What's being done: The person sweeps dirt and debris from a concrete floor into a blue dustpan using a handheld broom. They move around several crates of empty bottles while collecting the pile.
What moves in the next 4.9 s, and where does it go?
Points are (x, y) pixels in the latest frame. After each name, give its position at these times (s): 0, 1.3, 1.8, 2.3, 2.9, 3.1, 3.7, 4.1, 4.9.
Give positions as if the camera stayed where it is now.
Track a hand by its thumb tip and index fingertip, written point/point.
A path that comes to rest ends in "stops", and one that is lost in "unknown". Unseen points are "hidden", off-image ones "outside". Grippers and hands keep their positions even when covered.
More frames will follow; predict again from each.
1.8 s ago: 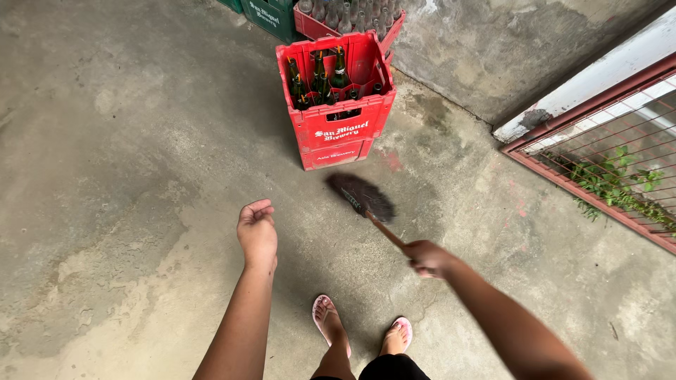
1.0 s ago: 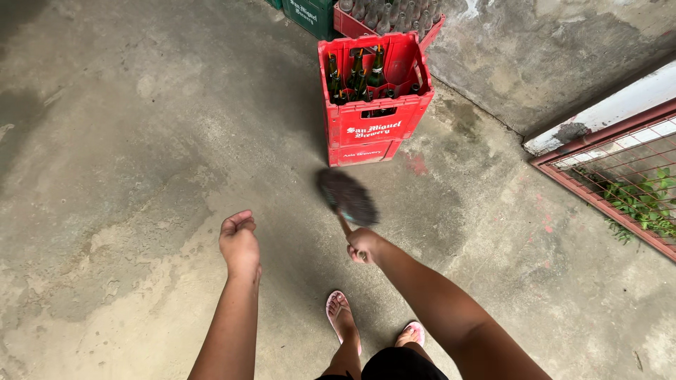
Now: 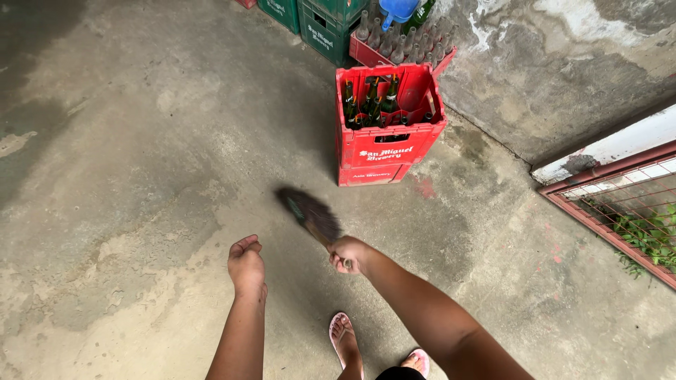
black-bristled broom with wooden handle: (316, 225) (299, 165) (300, 83) (328, 69) (366, 49) (366, 46) (364, 52) stops
stacked red San Miguel crates with green bottles: (389, 122) (389, 122) (389, 122) (389, 122) (389, 122) (389, 122) (389, 122) (389, 122) (389, 106)
left hand: (255, 247)/(256, 238) (313, 149)/(316, 150) (327, 55)/(329, 64) (338, 15)/(344, 22) outside/(371, 17) (376, 13)/(372, 29) (420, 73)/(408, 79) (427, 118)/(411, 113) (436, 105)/(425, 97)
right hand: (327, 248)/(326, 252) (378, 120)/(373, 129) (451, 57)/(440, 63) (463, 53)/(454, 59) (470, 72)/(463, 77) (474, 63)/(466, 67) (502, 93)/(490, 98) (481, 110)/(470, 114) (467, 127)/(458, 124)

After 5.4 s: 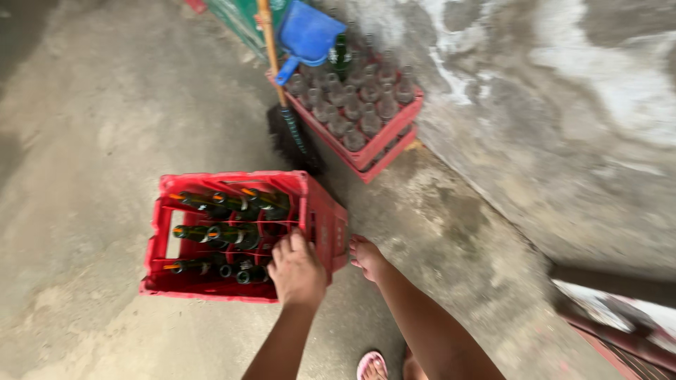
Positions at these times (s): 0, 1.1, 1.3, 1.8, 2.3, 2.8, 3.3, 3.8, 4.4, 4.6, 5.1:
stacked red San Miguel crates with green bottles: (243, 235) (245, 225) (267, 231) (390, 227) (485, 208) (511, 195) (518, 205) stops
left hand: (311, 246)/(298, 231) (314, 249)/(305, 232) (352, 260)/(342, 240) (504, 290)/(495, 261) (591, 302)/(600, 275) (615, 287)/(618, 257) (567, 319)/(535, 274) (323, 357)/(284, 333) outside/(91, 363) (73, 374)/(53, 356) (99, 288)/(87, 284)
right hand: (351, 242)/(351, 235) (339, 236)/(331, 236) (363, 240)/(351, 241) (472, 260)/(458, 253) (556, 268)/(545, 260) (563, 262)/(552, 258) (630, 263)/(612, 266) (578, 201)/(570, 183) (306, 199)/(312, 181) (283, 178)/(293, 161) (266, 51)/(296, 33)

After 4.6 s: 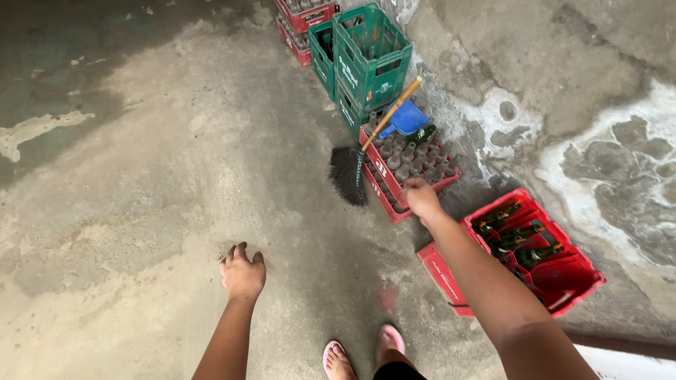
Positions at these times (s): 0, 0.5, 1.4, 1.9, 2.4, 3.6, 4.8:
black-bristled broom with wooden handle: (367, 146) (367, 146) (357, 164) (358, 197) (403, 268) (294, 197) (261, 219)
left hand: (260, 254)/(243, 243) (259, 218)/(245, 214) (297, 177)/(285, 174) (276, 210)/(270, 206) (265, 255)/(265, 247) (206, 277)/(205, 271) (182, 341)/(184, 344)
right hand: (403, 189)/(405, 183) (406, 124)/(419, 120) (378, 162)/(380, 165) (396, 222)/(401, 227) (397, 305)/(392, 266) (310, 227)/(308, 228) (280, 202)/(285, 204)

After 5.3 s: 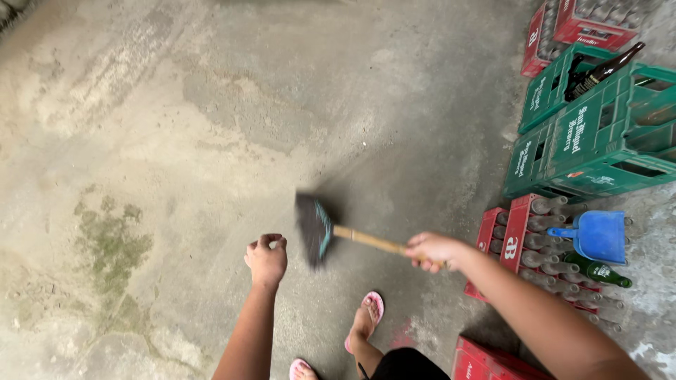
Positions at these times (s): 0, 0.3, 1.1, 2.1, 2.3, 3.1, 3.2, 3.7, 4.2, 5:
black-bristled broom with wooden handle: (338, 231) (380, 224) (277, 206) (292, 135) (281, 155) (387, 59) (367, 66) (390, 55) (338, 48) (446, 64)
left hand: (281, 241)/(277, 238) (272, 246)/(268, 243) (251, 188)/(251, 186) (227, 141)/(229, 143) (236, 122)/(237, 125) (287, 60)/(287, 61) (295, 45)/(295, 46) outside outside outside
right hand: (408, 250)/(406, 252) (423, 230)/(423, 231) (333, 229)/(330, 229) (337, 172)/(336, 173) (325, 174)/(324, 175) (422, 95)/(420, 97) (410, 98)/(407, 101) (391, 89)/(397, 92) (367, 78)/(367, 85) (454, 106)/(450, 116)

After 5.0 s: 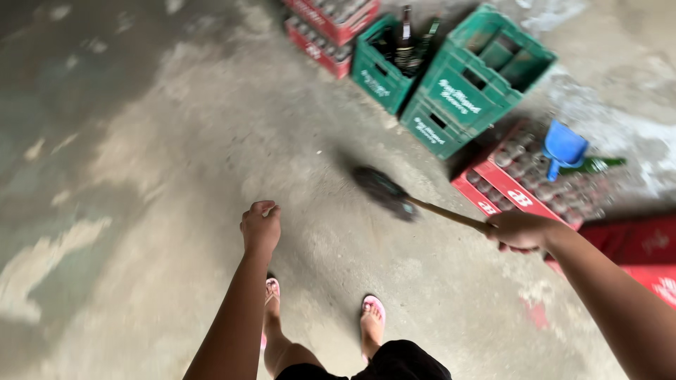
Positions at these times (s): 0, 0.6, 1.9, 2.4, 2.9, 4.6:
black-bristled broom with wooden handle: (410, 201) (339, 201) (377, 172) (376, 191) (282, 112) (253, 190)
left hand: (277, 210)/(271, 206) (240, 168)/(236, 162) (283, 142)/(281, 139) (221, 107)/(223, 105) (196, 96)/(199, 97) (126, 68)/(134, 67)
right hand: (489, 236)/(489, 241) (334, 229)/(331, 235) (406, 235)/(404, 232) (349, 220)/(353, 224) (283, 169)/(287, 174) (225, 225)/(227, 226)

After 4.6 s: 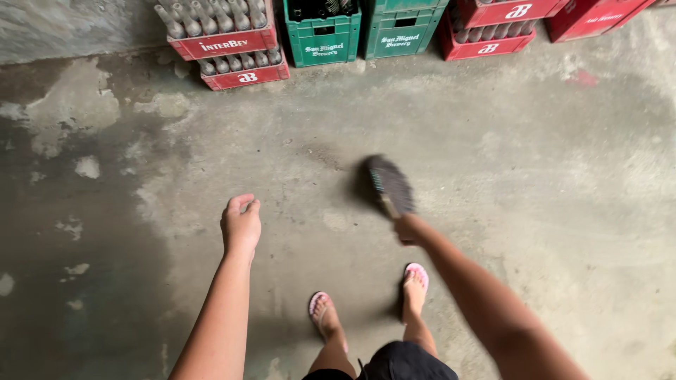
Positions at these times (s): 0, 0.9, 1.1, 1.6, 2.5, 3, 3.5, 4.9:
black-bristled broom with wooden handle: (389, 194) (369, 223) (305, 206) (385, 144) (313, 96) (353, 78) (270, 107) (297, 160)
left hand: (256, 201)/(251, 196) (208, 226)/(208, 221) (205, 230)/(206, 225) (198, 212)/(199, 208) (204, 119)/(204, 118) (183, 143)/(183, 143) (160, 144)/(162, 145) (87, 192)/(93, 190)
right hand: (404, 237)/(406, 236) (375, 257)/(377, 262) (312, 241)/(314, 246) (413, 193)/(414, 193) (376, 138)/(370, 139) (349, 115)/(356, 121) (328, 135)/(327, 136) (324, 204)/(328, 203)

